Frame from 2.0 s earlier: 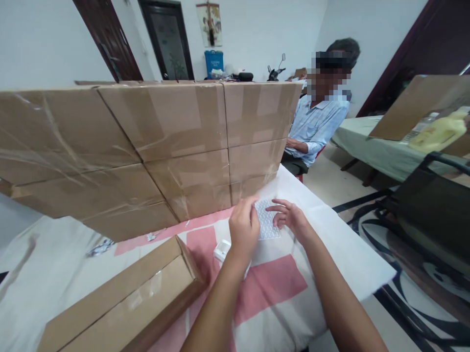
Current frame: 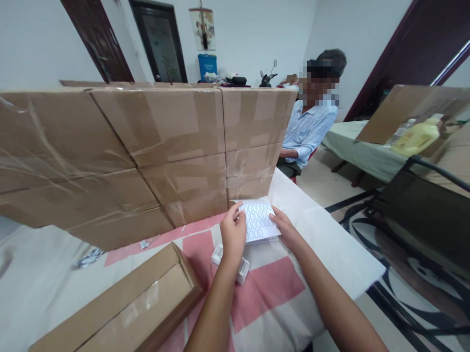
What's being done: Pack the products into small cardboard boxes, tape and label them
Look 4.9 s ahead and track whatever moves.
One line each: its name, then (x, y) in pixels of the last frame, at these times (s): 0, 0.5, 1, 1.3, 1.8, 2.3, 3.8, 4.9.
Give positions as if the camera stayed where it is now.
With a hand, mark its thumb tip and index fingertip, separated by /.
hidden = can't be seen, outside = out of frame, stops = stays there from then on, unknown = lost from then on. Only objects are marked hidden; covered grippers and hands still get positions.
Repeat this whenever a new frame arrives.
blue-and-white label sheet: (259, 219) (261, 209) (263, 215) (261, 218) (261, 221) (262, 223) (266, 222) (272, 220)
left hand: (243, 211)/(243, 203) (249, 216)/(249, 211) (255, 222)/(256, 214) (253, 223)/(253, 212) (252, 226)/(251, 214) (252, 230)/(255, 216) (255, 228)/(257, 215) (270, 227)/(268, 214)
right hand: (267, 215)/(262, 211) (264, 217)/(264, 217) (261, 218)/(263, 222) (259, 220)/(258, 225) (256, 222)/(255, 225) (254, 221)/(253, 223) (258, 223)/(253, 216) (261, 223)/(258, 215)

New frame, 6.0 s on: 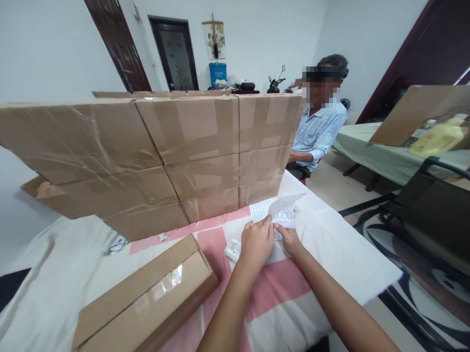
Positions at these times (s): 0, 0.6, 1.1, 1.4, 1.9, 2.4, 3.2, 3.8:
blue-and-white label sheet: (283, 210) (283, 215) (281, 216) (278, 219) (280, 217) (276, 217) (275, 222) (267, 218)
left hand: (270, 226)/(272, 216) (273, 227)/(271, 223) (269, 225)/(270, 226) (266, 225)/(269, 223) (268, 224)/(272, 223) (271, 223)/(274, 219) (269, 224)/(273, 227) (258, 220)/(261, 223)
right hand: (274, 223)/(266, 225) (275, 220)/(266, 224) (274, 219)/(266, 226) (273, 219)/(267, 230) (271, 220)/(270, 225) (276, 221)/(272, 233) (277, 227)/(268, 230) (277, 225)/(268, 224)

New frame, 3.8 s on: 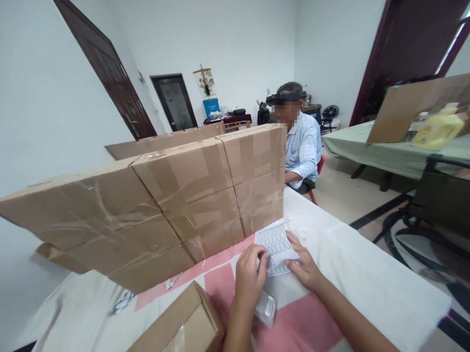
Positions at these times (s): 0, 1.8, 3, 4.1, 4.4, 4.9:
blue-and-white label sheet: (275, 247) (282, 256) stops
taped small cardboard box: (180, 325) hidden outside outside stops
right hand: (285, 258)/(275, 257) (235, 307)/(233, 316) (223, 337)/(207, 308) (221, 330)/(206, 319) (214, 343)/(198, 314) (213, 343)/(198, 304)

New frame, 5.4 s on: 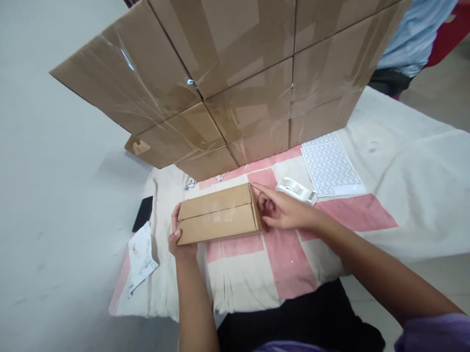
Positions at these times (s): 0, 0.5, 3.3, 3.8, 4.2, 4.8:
blue-and-white label sheet: (332, 166) (332, 166) (261, 111) hidden hidden hidden
small cardboard box with notched flaps: hidden hidden (116, 152) (139, 148) (150, 145) (132, 141)
left hand: (179, 229)/(180, 205) (179, 229)/(180, 205) (162, 184)/(166, 182) (166, 179)/(163, 175) (162, 179)/(161, 176) (133, 169)/(123, 162)
right hand: (264, 217)/(249, 183) (263, 214)/(251, 180) (246, 149)/(260, 153) (127, 157)/(125, 147) (134, 149)/(135, 145) (132, 160)/(136, 160)

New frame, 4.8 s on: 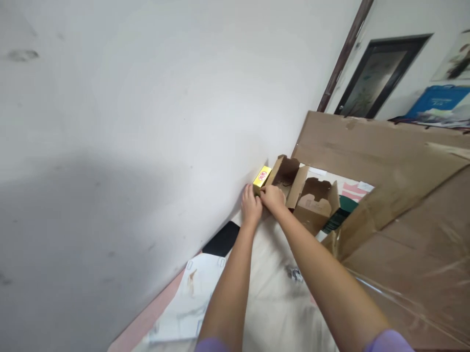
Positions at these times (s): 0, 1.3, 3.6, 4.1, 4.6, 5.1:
left hand: (256, 198)/(254, 185) (263, 198)/(263, 179) unknown
right hand: (263, 191)/(261, 191) (263, 202)/(280, 183) unknown

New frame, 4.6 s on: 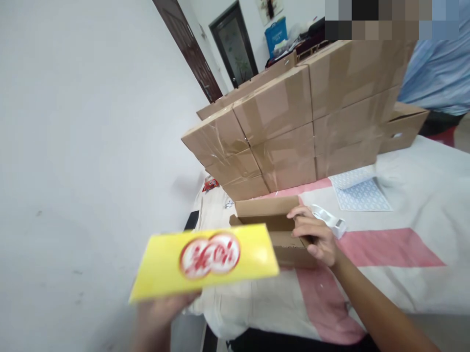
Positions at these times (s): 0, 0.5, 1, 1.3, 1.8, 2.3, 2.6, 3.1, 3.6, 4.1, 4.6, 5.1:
yellow snack box: (206, 261) (273, 196) (270, 225) (271, 240) (268, 235) (272, 231) (273, 233) (270, 226) (270, 226) (270, 226) hidden hidden
left hand: (199, 271)/(187, 236) (258, 209)/(250, 189) (255, 233)/(259, 218) (264, 248)/(261, 238) (260, 246)/(264, 233) (261, 243)/(268, 228) (265, 246)/(273, 230) (214, 261)/(224, 224) (231, 244)/(238, 219) (242, 233)/(234, 217) (241, 234)/(240, 231) (244, 228)/(237, 218)
right hand: (309, 250)/(293, 241) (304, 250)/(295, 243) (301, 251)/(296, 240) (304, 256)/(299, 245) (308, 241)/(303, 239) (302, 246)/(293, 239) (303, 243)/(294, 235) (298, 238)/(292, 241) (297, 231)/(301, 243) (293, 218)/(296, 198) (297, 211)/(295, 221) (292, 223)/(285, 209)

